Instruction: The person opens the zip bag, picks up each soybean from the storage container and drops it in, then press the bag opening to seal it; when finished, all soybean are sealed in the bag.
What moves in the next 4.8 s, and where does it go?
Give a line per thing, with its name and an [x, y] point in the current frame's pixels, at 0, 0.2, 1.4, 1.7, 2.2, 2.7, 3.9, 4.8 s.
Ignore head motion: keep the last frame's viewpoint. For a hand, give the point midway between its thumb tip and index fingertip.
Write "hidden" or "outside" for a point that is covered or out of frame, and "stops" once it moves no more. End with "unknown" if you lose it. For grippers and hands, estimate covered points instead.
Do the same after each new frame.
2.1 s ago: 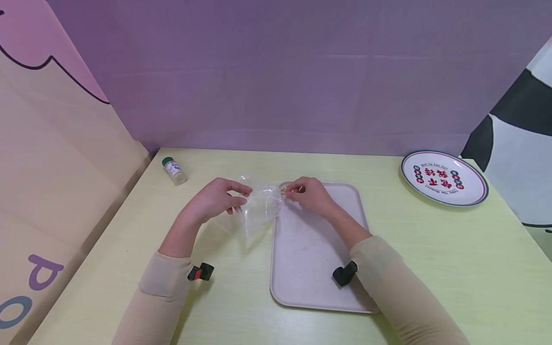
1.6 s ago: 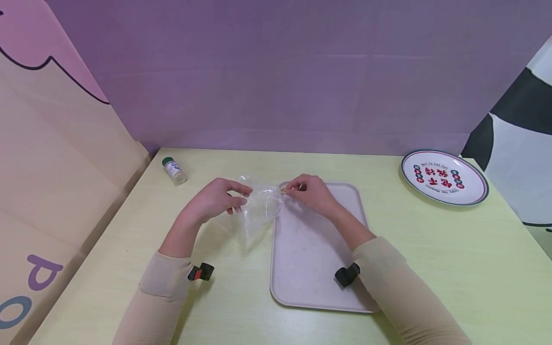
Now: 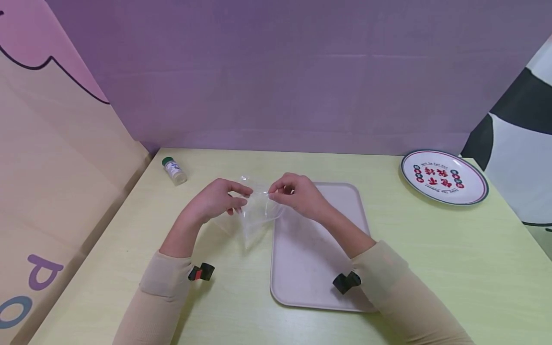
right hand: [280, 195] [279, 196] [284, 184] [289, 182] [292, 189] [292, 195] stops

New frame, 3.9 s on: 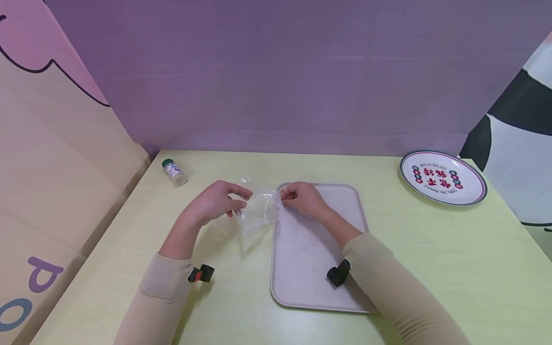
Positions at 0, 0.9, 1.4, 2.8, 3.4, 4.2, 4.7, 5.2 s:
small yellow soybean: hidden [282, 199] [281, 195] [277, 188] [269, 196] hidden hidden hidden
right hand: [293, 200] [294, 200] [294, 196] [288, 189] [281, 197] [280, 197] [288, 186] [293, 188]

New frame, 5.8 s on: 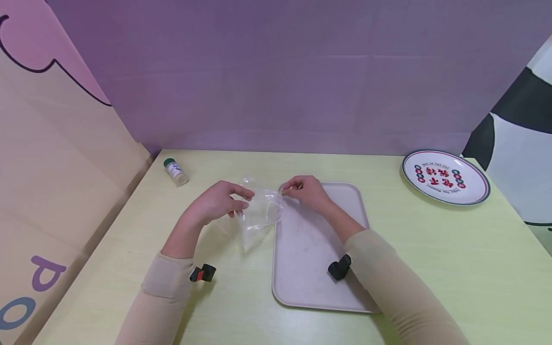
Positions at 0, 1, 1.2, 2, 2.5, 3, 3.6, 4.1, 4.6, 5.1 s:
small yellow soybean: hidden [282, 196] [283, 195] [283, 189] [282, 187] [277, 184] [271, 191] [266, 198] hidden hidden
right hand: [294, 191] [294, 195] [295, 195] [295, 190] [294, 186] [289, 185] [283, 192] [278, 199] [278, 198] [285, 187]

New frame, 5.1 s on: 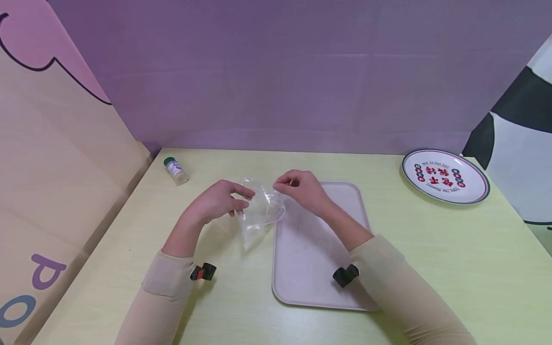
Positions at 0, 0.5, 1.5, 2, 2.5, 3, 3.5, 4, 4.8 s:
right hand: [285, 187] [291, 189] [294, 190] [292, 193] [292, 194] [292, 195] [294, 191] [297, 186] [286, 189]

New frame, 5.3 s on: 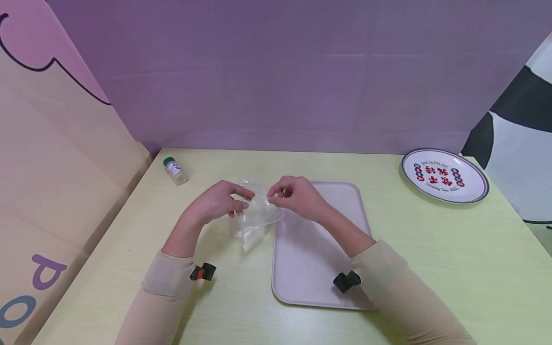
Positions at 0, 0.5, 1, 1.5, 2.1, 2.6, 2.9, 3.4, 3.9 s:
right hand: [280, 199] [278, 200] [283, 187] [291, 188] [291, 193] [291, 199] stops

